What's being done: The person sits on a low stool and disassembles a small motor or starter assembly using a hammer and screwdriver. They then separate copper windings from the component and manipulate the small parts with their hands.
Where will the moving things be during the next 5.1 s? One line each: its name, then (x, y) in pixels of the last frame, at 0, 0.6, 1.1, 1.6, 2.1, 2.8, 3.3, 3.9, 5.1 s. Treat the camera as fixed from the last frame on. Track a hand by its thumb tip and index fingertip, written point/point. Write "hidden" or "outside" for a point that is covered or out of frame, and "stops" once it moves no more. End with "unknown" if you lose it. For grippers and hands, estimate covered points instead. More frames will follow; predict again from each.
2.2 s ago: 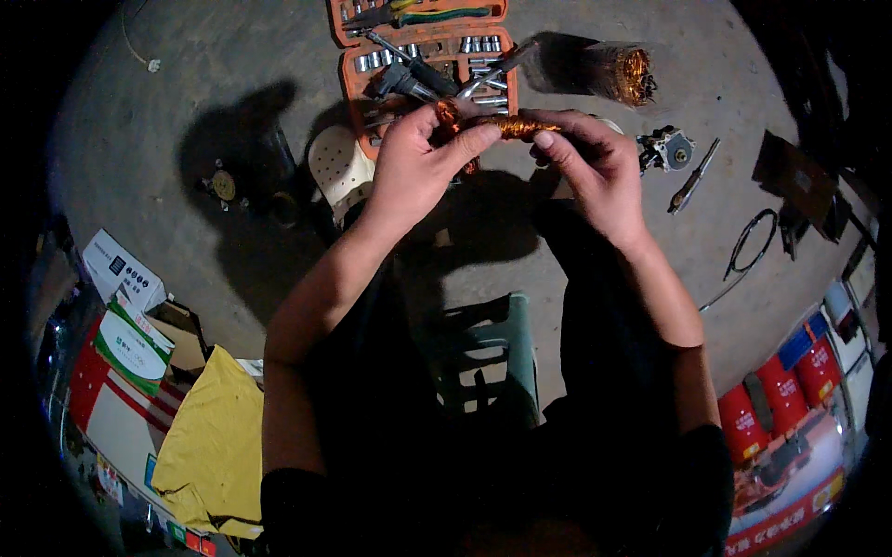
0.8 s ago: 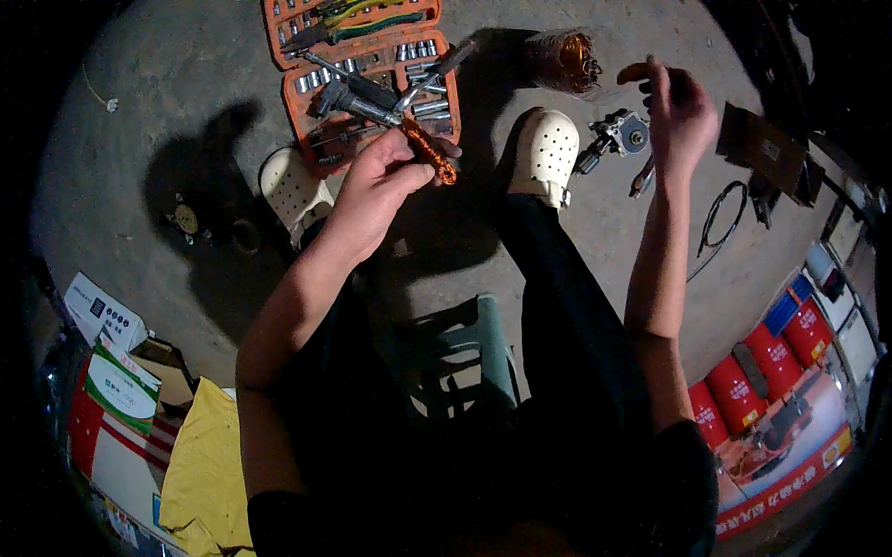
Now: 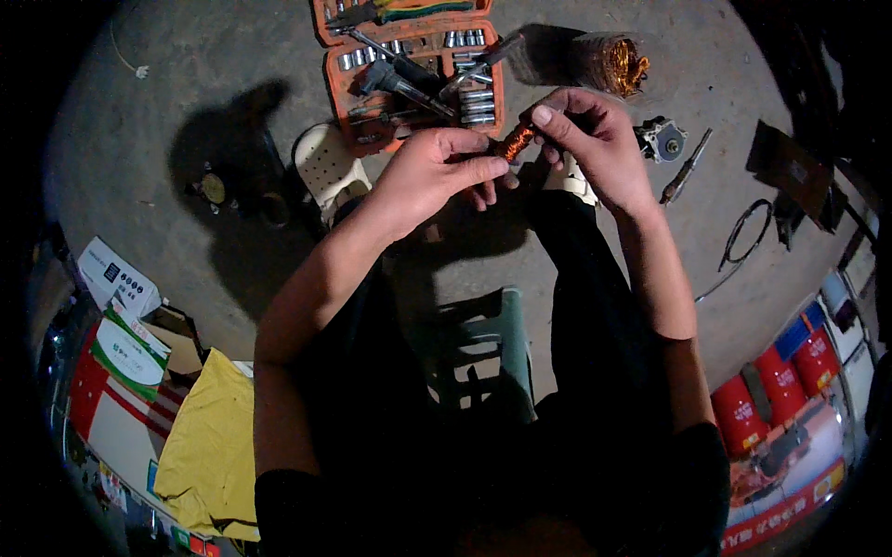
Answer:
copper winding bundle: (517, 142) (583, 101) hidden hidden hidden hidden hidden hidden hidden
grey motor brush holder: hidden hidden (439, 158) (439, 158) (481, 157) (506, 144) (514, 137) (516, 138) (507, 128)
left hand: (502, 164)/(511, 165) (494, 153)/(498, 125) (432, 222)/(433, 212) (452, 188)/(426, 200) (478, 177)/(482, 180) (477, 158)/(504, 148) (502, 156)/(496, 124) (469, 133)/(478, 156) (490, 144)/(498, 110)
right hand: (535, 116)/(534, 124) (618, 85)/(615, 87) (668, 85)/(669, 74) (561, 161)/(563, 146) (498, 171)/(499, 124) (535, 118)/(516, 137) (542, 112)/(524, 116) (535, 139)/(515, 137) (508, 141)/(510, 126)

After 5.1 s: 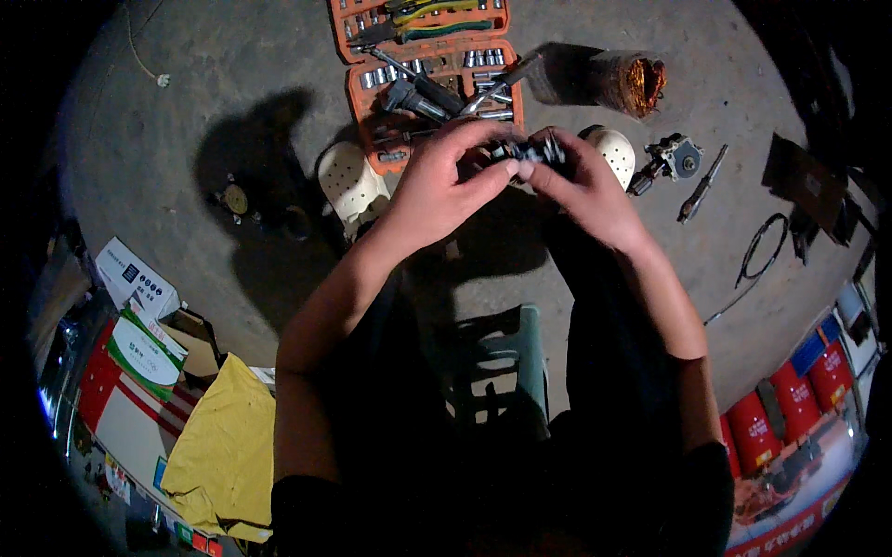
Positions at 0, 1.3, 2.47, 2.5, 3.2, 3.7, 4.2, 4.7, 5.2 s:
grey motor brush holder: (525, 150) (450, 158) (454, 240) stops
small coiled copper wire piece: hidden (548, 152) hidden hidden outside outside outside outside outside
left hand: (509, 169)/(516, 134) (450, 155)/(450, 124) unknown
right hand: (526, 166)/(528, 150) (555, 160)/(543, 142) unknown

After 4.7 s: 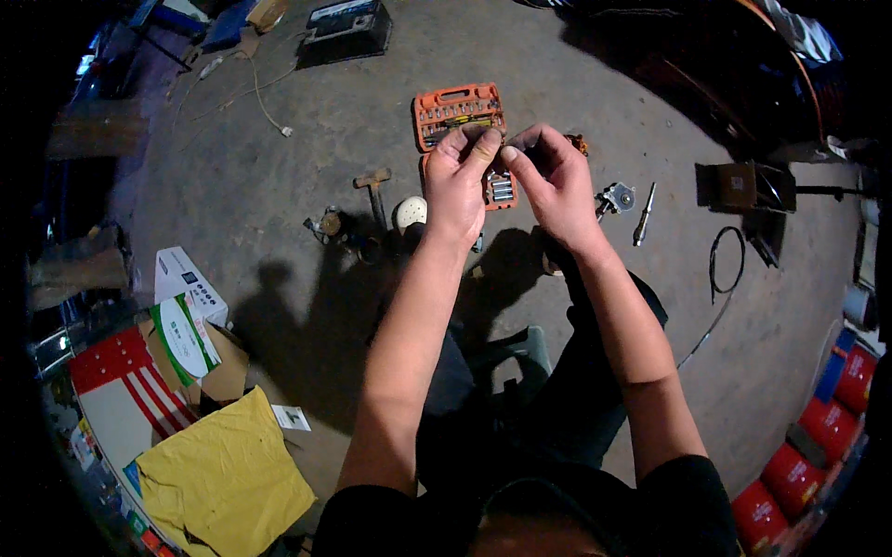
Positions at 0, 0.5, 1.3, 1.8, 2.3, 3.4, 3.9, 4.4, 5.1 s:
small coiled copper wire piece: (503, 141) (510, 138) (517, 128) (518, 131) (515, 133) (524, 132) (529, 136) (510, 151) (540, 150)
left hand: (492, 133)/(496, 129) (494, 136)/(497, 128) (500, 130)/(511, 124) (519, 144)/(519, 122) (501, 137)/(503, 122) (517, 138)/(509, 130) (514, 143)/(509, 134) (502, 135)/(495, 133) (520, 160)/(514, 152)
right hand: (508, 154)/(511, 151) (520, 147)/(517, 138) (532, 139)/(525, 130) (533, 130)/(528, 135) (525, 138)/(512, 133) (537, 138)/(538, 137) (537, 135)/(547, 122) (522, 149)/(520, 147) (554, 122)/(556, 132)

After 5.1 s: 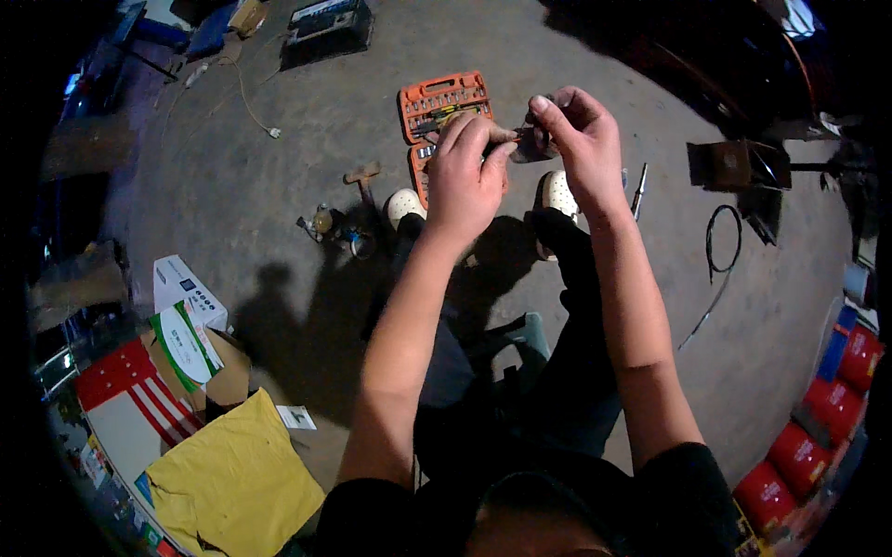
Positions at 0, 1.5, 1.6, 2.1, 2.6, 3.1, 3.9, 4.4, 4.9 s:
small coiled copper wire piece: (523, 132) outside outside outside outside outside outside outside (530, 536)
left hand: (503, 143)/(496, 135) outside outside outside outside outside outside outside (503, 526)/(502, 526)
right hand: (535, 103)/(538, 113) outside/(495, 550) outside/(506, 553) outside outside outside/(494, 547) (524, 554)/(536, 550) outside (543, 546)/(555, 550)

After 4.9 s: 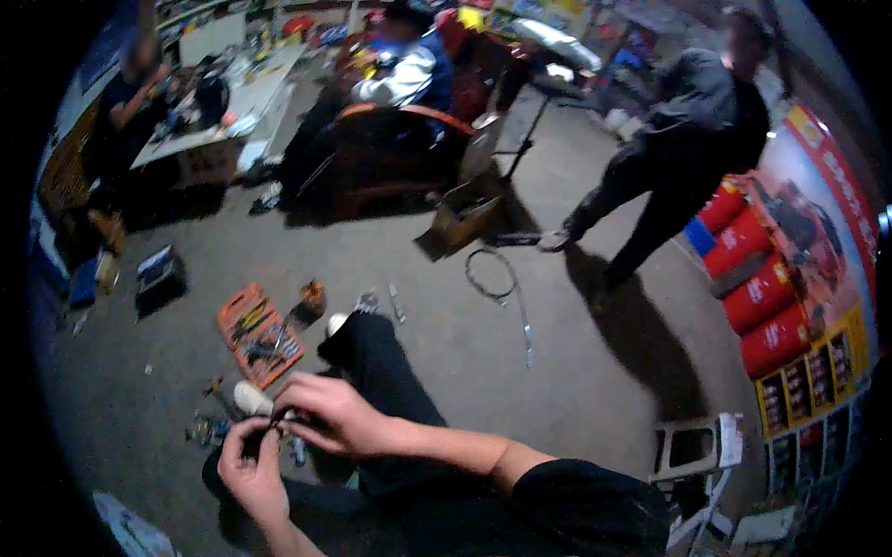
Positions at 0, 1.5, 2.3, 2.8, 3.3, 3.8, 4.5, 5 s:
small coiled copper wire piece: (279, 422) hidden (294, 446) (288, 422) (279, 399) (285, 400) (259, 413) (282, 423)
left hand: (270, 433)/(262, 424) (275, 403)/(282, 421) (276, 457)/(271, 460) (260, 439)/(253, 436) (254, 438)/(251, 433) (259, 437)/(242, 422) (252, 422)/(247, 413) (260, 425)/(239, 402)
right hand: (295, 431)/(286, 412) (312, 427)/(303, 416) (300, 443)/(308, 448) (300, 417)/(307, 430) (301, 392)/(307, 425) (303, 416)/(302, 415) (297, 420)/(284, 436) (306, 431)/(298, 442)

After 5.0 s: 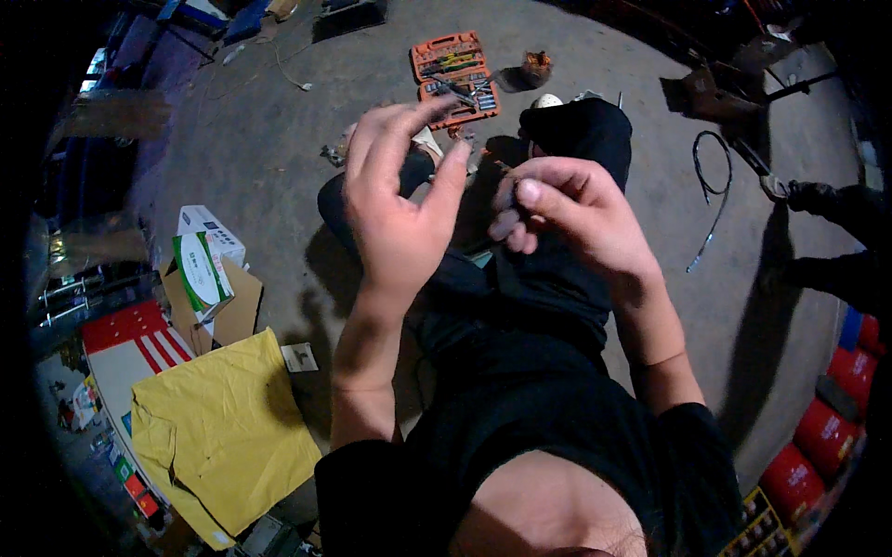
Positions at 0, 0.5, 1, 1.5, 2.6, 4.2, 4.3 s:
small coiled copper wire piece: (493, 159) (475, 226) hidden hidden hidden hidden hidden
left hand: (454, 149)/(445, 105) (455, 239)/(460, 221) (539, 267)/(535, 265) (546, 285)/(544, 275) (582, 241)/(585, 240) (416, 193)/(430, 188) (420, 189)/(435, 184)
right hand: (527, 184)/(496, 194) (488, 237)/(490, 224) (554, 167)/(554, 153) (191, 344)/(206, 254) (354, 95)/(290, 146) (638, 369)/(625, 353) (642, 371)/(627, 355)

